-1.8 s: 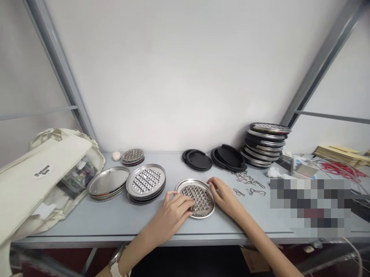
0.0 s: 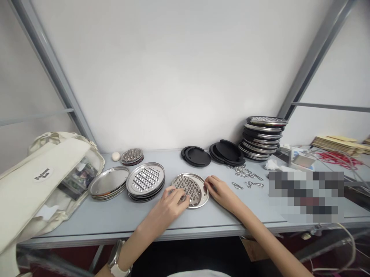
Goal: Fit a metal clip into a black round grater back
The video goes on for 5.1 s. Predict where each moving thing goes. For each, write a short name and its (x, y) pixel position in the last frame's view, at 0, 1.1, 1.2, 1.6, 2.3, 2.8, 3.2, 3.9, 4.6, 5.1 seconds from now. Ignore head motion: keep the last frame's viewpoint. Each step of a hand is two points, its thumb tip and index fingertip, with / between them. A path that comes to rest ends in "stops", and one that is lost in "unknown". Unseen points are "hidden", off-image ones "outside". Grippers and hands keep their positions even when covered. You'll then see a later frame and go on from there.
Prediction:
left hand: (181, 202)/(191, 201) (173, 201)/(180, 204) (173, 201)/(180, 204) (172, 201)/(180, 204) (173, 201)/(183, 204) (174, 201)/(184, 202) stops
right hand: (207, 183)/(206, 190) (197, 202)/(188, 197) (197, 201)/(188, 195) (197, 198)/(189, 192) (188, 209)/(187, 177) (188, 202)/(188, 175) (189, 205)/(186, 181) (191, 204)/(189, 185) (191, 205)/(190, 190) (191, 198)/(191, 189)

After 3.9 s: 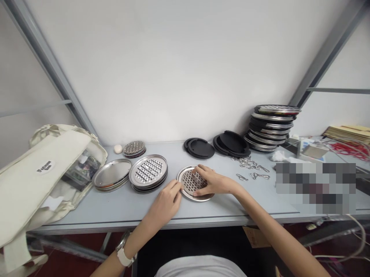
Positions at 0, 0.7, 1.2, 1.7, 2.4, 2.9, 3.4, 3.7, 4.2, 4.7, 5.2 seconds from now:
right hand: (195, 196)/(192, 176) (195, 197)/(193, 182) (195, 189)/(194, 181) (197, 201)/(189, 171) (197, 198)/(188, 173) (196, 198)/(187, 169) (195, 200)/(187, 172) (193, 198)/(186, 174) (192, 192)/(185, 175) (198, 169)/(198, 170) (198, 172)/(199, 174)

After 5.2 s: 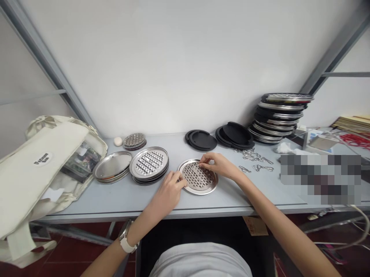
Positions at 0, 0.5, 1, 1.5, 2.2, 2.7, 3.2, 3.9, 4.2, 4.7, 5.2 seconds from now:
plain round steel tray: (198, 177) (198, 179) (199, 179) (200, 178) (209, 179) stops
left hand: (177, 186)/(187, 189) (182, 186)/(186, 189) (181, 184)/(187, 183) (181, 184)/(189, 180) (181, 184)/(187, 183) (179, 182)/(185, 178) (156, 173)/(154, 175) (144, 151)/(142, 151) (144, 149)/(142, 150) (142, 147)/(142, 147) (144, 152)/(141, 151)
right hand: (200, 164)/(201, 166) (201, 159)/(202, 162) (203, 157)/(203, 163) (204, 157)/(203, 161) (213, 145)/(210, 148) (210, 150)/(207, 152) (210, 153)/(207, 154) (209, 154)/(206, 155) stops

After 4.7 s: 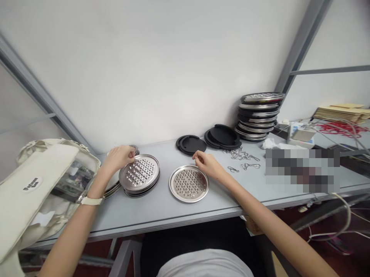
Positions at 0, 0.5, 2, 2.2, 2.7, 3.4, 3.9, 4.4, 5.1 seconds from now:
perforated round steel grater lid: (139, 172) (141, 175) (143, 163) (153, 160) (180, 169) (175, 179) (144, 169) (142, 172) (139, 175)
perforated round steel grater lid: hidden hidden (143, 164) (153, 162) (180, 163) (176, 172) (199, 173) (193, 178) (189, 179)
left hand: (132, 159)/(132, 159) (135, 165)/(133, 164) (137, 150)/(137, 151) (146, 144)/(146, 147) (166, 184)/(177, 182) (151, 191)/(158, 187) (118, 170)/(116, 168) unknown
right hand: (196, 159)/(193, 161) (197, 160)/(194, 162) (195, 161)/(192, 163) (191, 159)/(189, 165) (194, 153)/(190, 155) (192, 163)/(194, 165) (196, 152)/(195, 154) (194, 155)/(195, 158) (192, 159)/(194, 163)

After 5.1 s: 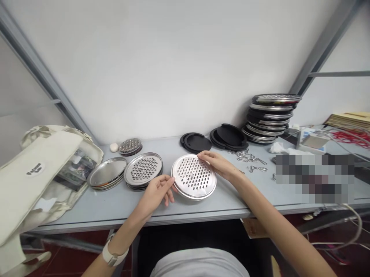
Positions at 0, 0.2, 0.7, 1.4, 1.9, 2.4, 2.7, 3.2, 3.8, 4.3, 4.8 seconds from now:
perforated round steel grater lid: (194, 176) (192, 178) (194, 180) (192, 180) (192, 181) (194, 183) (197, 182) (213, 169) (219, 164) (206, 177) (202, 180)
black round grater back: (197, 142) (197, 142) (197, 142) (197, 142) (197, 142) (197, 142) (197, 142) (197, 142) (196, 181) (195, 185) (195, 185)
left hand: (178, 177)/(176, 186) (178, 177)/(174, 185) (179, 181)/(171, 176) (181, 183)/(172, 178) (181, 183)/(172, 180) (179, 184)/(172, 181) (182, 179)/(180, 178) (202, 152)/(202, 146) (185, 195)/(200, 191) (191, 204)/(185, 178) (189, 205)/(181, 174)
right hand: (197, 156)/(199, 161) (197, 160)/(198, 164) (197, 164)/(193, 166) (197, 163)/(194, 164) (197, 165)/(194, 165) (198, 160)/(202, 169) (199, 155)/(207, 168) (216, 143)/(224, 156) (223, 145)/(228, 158) (209, 161)/(218, 167) (208, 166)/(218, 170)

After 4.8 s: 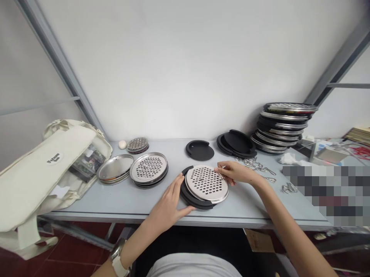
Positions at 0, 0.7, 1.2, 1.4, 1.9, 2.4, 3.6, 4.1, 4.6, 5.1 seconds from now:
black round grater back: (199, 188) (199, 188) (198, 189) (198, 189) (198, 188) (198, 188) hidden (198, 182) stops
left hand: (192, 207)/(186, 176) (192, 209)/(189, 178) (193, 211)/(194, 185) (192, 209)/(193, 188) (192, 208)/(185, 180) (191, 208)/(190, 186) unknown
right hand: (213, 171)/(224, 175) (213, 173)/(223, 177) (210, 174)/(221, 178) (208, 174)/(217, 178) (214, 176)/(227, 182) (211, 176)/(224, 182) (214, 162)/(221, 170) (216, 161)/(220, 169) (224, 158)/(227, 165) (227, 159)/(229, 164)

